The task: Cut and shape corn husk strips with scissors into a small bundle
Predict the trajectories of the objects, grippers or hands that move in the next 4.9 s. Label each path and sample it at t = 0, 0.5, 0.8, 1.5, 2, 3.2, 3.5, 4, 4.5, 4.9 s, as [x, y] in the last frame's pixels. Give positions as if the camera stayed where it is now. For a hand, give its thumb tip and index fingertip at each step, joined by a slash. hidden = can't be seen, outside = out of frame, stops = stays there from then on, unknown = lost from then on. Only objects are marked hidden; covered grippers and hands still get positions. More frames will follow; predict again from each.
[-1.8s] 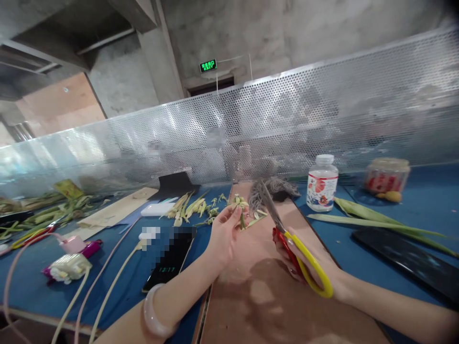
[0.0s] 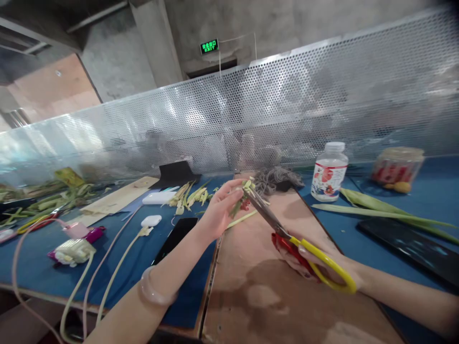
small woven corn husk bundle: [245, 192] [246, 195] [246, 193] [230, 184] [234, 186] [245, 193] [246, 193] [246, 193] [240, 191] [230, 188]
left hand: [242, 192]/[245, 182] [244, 192]/[247, 185] [244, 193]/[247, 186] [226, 178]/[228, 174] [232, 180]/[234, 175] [242, 190]/[243, 184] [243, 191]/[245, 185] [243, 191]/[245, 186] [237, 186]/[238, 183] [229, 183]/[229, 184]

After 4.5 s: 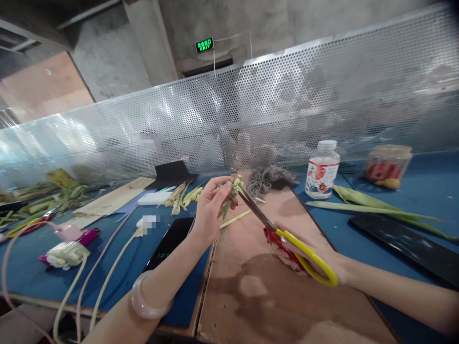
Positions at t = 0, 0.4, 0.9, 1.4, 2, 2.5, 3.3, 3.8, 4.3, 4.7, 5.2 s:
scissors with red and yellow handles: [283, 237] [283, 236] [279, 226] [286, 209] [284, 209] [284, 209] [283, 211] [300, 205] [293, 217] [286, 228] hidden
small woven corn husk bundle: [233, 190] [224, 187] [237, 198] [236, 200] [239, 203] [237, 203] [236, 203] [235, 201] [241, 202] [242, 198] [249, 208]
left hand: [230, 185]/[231, 182] [223, 182]/[223, 183] [235, 190]/[236, 191] [232, 191]/[233, 193] [236, 195]/[236, 196] [232, 193]/[232, 193] [231, 194]/[230, 192] [228, 192]/[228, 189] [233, 195]/[231, 192] [234, 195]/[232, 194] [247, 201]/[249, 193]
right hand: [277, 235]/[270, 245] [276, 238]/[272, 244] [280, 238]/[284, 212] [287, 217]/[294, 203] [287, 217]/[293, 202] [290, 215]/[293, 203] [289, 219]/[290, 204] [297, 216]/[300, 200] [287, 212]/[284, 232] [279, 223]/[278, 238] unknown

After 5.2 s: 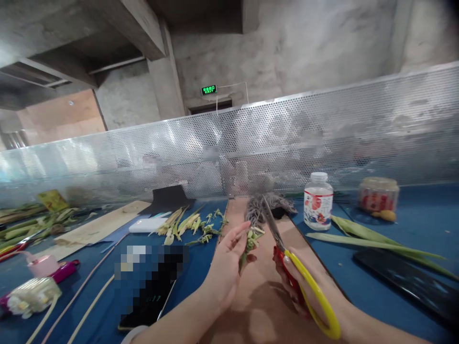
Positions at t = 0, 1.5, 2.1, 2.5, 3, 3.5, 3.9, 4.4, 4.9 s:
scissors with red and yellow handles: hidden [305, 260] [283, 265] [282, 265] [283, 263] [282, 264] [281, 265] [280, 262] [280, 260]
small woven corn husk bundle: [250, 241] [248, 231] [249, 237] [249, 237] [258, 234] [261, 234] [262, 236] [263, 234] [264, 233]
left hand: [248, 233]/[249, 224] [252, 236]/[244, 226] [256, 243]/[246, 237] [259, 244]/[251, 237] [256, 241]/[256, 237] [256, 241]/[255, 235] [254, 240]/[250, 237] [253, 236]/[249, 234] [255, 239]/[254, 233]

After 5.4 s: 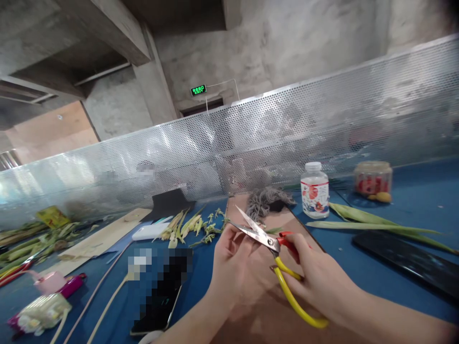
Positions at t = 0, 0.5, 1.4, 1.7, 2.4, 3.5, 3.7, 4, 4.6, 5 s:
scissors with red and yellow handles: [280, 252] [280, 251] [307, 236] [306, 236] [281, 247] [283, 244] [283, 244] [283, 244] [283, 244] [286, 240]
small woven corn husk bundle: [261, 228] [261, 228] [254, 228] [253, 227] [255, 219] [259, 218] [259, 218] [259, 219] stops
left hand: [253, 234]/[252, 228] [253, 232]/[252, 229] [250, 232]/[247, 226] [250, 231]/[245, 225] [252, 236]/[243, 231] [256, 236]/[245, 230] stops
right hand: [283, 266]/[282, 245] [282, 265]/[281, 246] [297, 220]/[295, 240] [293, 238]/[296, 233] [288, 258]/[286, 239] [287, 254]/[289, 238] [285, 254]/[288, 237] [285, 255]/[287, 237] [284, 255]/[287, 237] [286, 250]/[287, 232]

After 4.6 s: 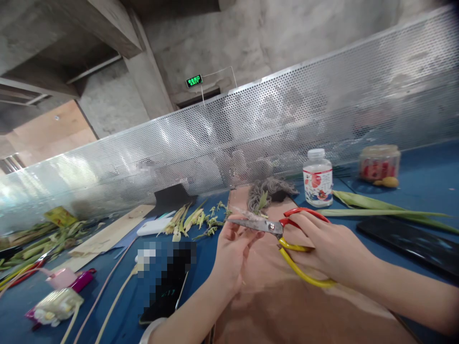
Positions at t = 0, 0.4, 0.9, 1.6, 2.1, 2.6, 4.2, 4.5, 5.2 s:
scissors with red and yellow handles: [285, 234] [288, 230] [303, 220] [289, 220] [291, 224] [293, 244] [306, 250] stops
small woven corn husk bundle: [259, 209] [258, 213] [252, 217] [290, 274] [263, 230] [263, 231] [246, 225] [249, 225] [254, 222]
left hand: [257, 227]/[248, 221] [256, 225]/[248, 221] [246, 219]/[242, 217] [282, 262]/[276, 220] [255, 224]/[245, 212] [261, 229]/[259, 222] [243, 220]/[242, 216] [247, 223]/[246, 215] [250, 221]/[248, 212]
right hand: [286, 244]/[289, 226] [288, 239]/[289, 221] [291, 217]/[291, 228] [293, 225]/[295, 211] [294, 229]/[294, 218] [293, 238]/[297, 239] unknown

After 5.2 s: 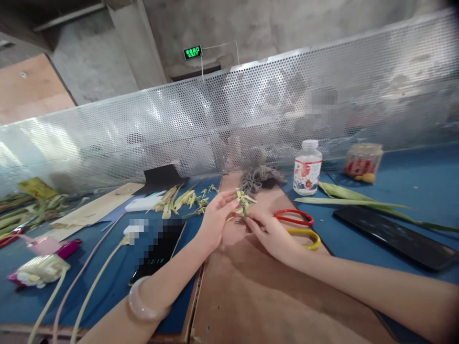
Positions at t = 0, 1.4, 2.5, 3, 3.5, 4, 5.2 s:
scissors with red and yellow handles: [285, 225] [285, 225] [279, 225] [278, 227] [279, 208] [276, 214] [276, 213]
small woven corn husk bundle: [243, 203] [237, 203] [230, 199] [224, 194] [218, 192] [222, 193] [228, 197]
left hand: [239, 201]/[238, 193] [244, 203]/[241, 199] [239, 200]/[235, 198] [234, 197]/[232, 195] [229, 195]/[227, 194] [234, 198]/[232, 198] [239, 200]/[236, 201]
right hand: [247, 220]/[247, 230] [246, 222]/[246, 226] [296, 235]/[305, 224] [292, 227]/[285, 220] [277, 217]/[281, 202] [276, 221]/[278, 206] [275, 221]/[279, 206]

